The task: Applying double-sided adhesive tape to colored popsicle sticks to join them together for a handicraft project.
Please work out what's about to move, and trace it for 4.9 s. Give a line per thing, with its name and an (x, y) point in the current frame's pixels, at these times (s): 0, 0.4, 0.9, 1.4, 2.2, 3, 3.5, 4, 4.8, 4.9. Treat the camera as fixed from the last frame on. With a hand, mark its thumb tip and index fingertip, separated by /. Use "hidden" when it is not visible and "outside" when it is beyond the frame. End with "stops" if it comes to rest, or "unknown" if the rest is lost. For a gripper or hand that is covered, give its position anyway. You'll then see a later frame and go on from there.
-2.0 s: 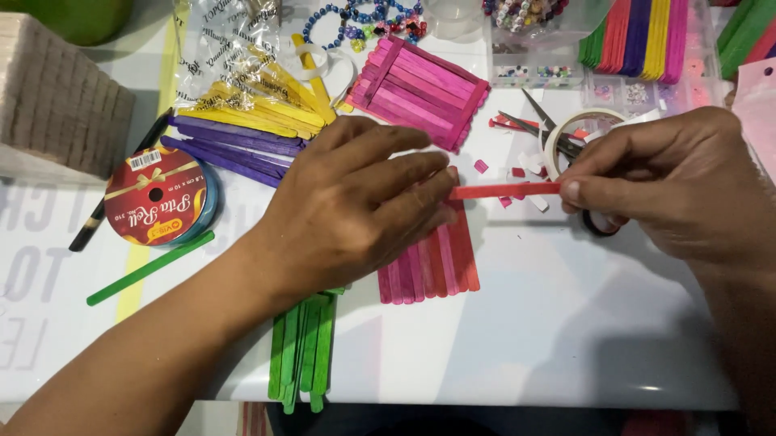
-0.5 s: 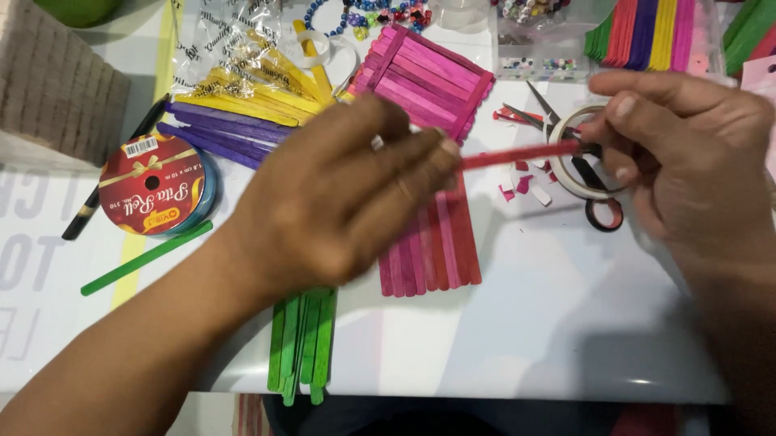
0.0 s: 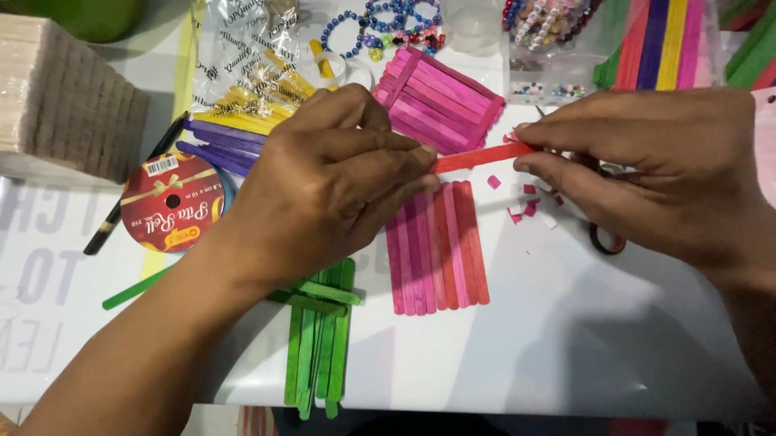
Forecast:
short red popsicle stick: (480, 156) (462, 143) (451, 159) (438, 170) (431, 201) (421, 194) stops
left hand: (444, 179)/(433, 157) (422, 155)/(412, 144) (413, 161)/(406, 150) (400, 172)/(390, 164) (367, 163)/(369, 154) (383, 179)/(376, 187) (373, 180)/(379, 191) (369, 187)/(378, 195) (376, 186)/(377, 195) (375, 185)/(378, 194)
right hand: (519, 163)/(526, 138) (509, 167)/(510, 134) (500, 167)/(497, 162) (492, 177)/(491, 177) (479, 192)/(475, 188) (475, 196)/(467, 193) (481, 189)/(470, 185) stops

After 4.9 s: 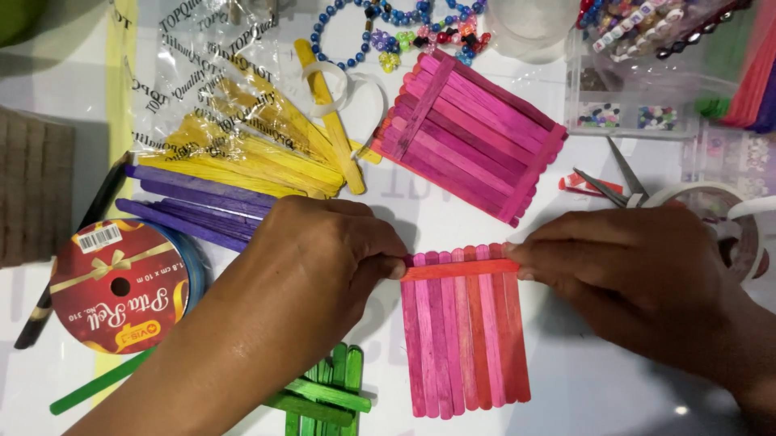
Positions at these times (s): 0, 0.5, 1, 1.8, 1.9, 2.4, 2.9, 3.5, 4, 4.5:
right hand: (543, 268)/(518, 254) (530, 268)/(523, 254) (528, 263)/(520, 256) (541, 257)/(515, 253) (541, 256)/(515, 254) (540, 257)/(517, 258) (535, 259)/(518, 260) (543, 261)/(518, 260) (546, 259)/(520, 263) (550, 257)/(519, 261)

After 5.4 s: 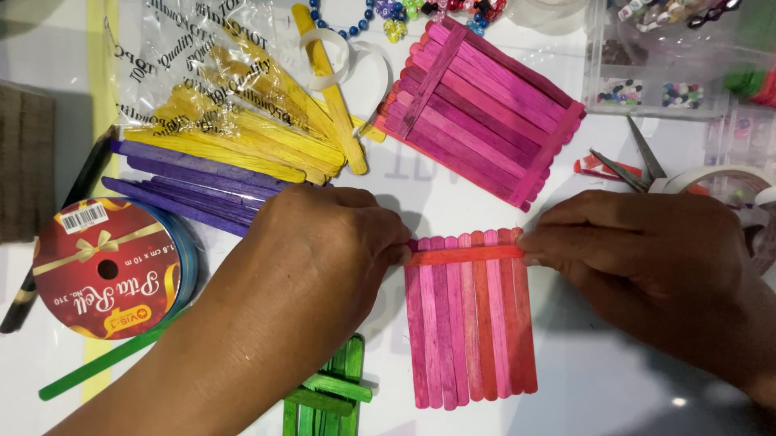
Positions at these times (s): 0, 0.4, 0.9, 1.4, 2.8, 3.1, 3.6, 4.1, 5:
left hand: (399, 243)/(398, 255) (400, 245)/(397, 255) (399, 244)/(397, 254) (400, 241)/(394, 260) (385, 248)/(378, 274) (389, 269)/(413, 269) (394, 276)/(403, 284) (393, 273)/(408, 280) (403, 272)/(410, 278)
right hand: (559, 243)/(528, 248) (561, 241)/(528, 246) (561, 242)/(529, 246) (562, 244)/(528, 245) (543, 242)/(541, 268) (531, 250)/(526, 258) (561, 238)/(550, 222) (543, 261)/(538, 256) (549, 258)/(539, 265)

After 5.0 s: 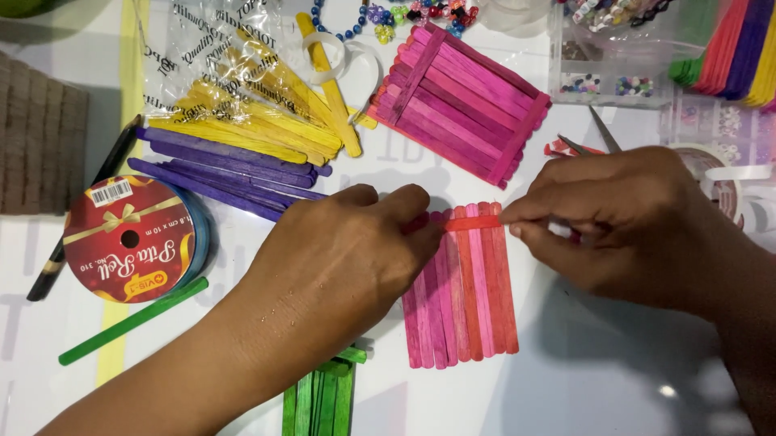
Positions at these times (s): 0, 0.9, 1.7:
left hand: (392, 240)/(398, 244) (416, 237)/(416, 230) (405, 229)/(395, 247)
right hand: (517, 219)/(509, 224) (518, 230)/(509, 236) (482, 236)/(462, 226)

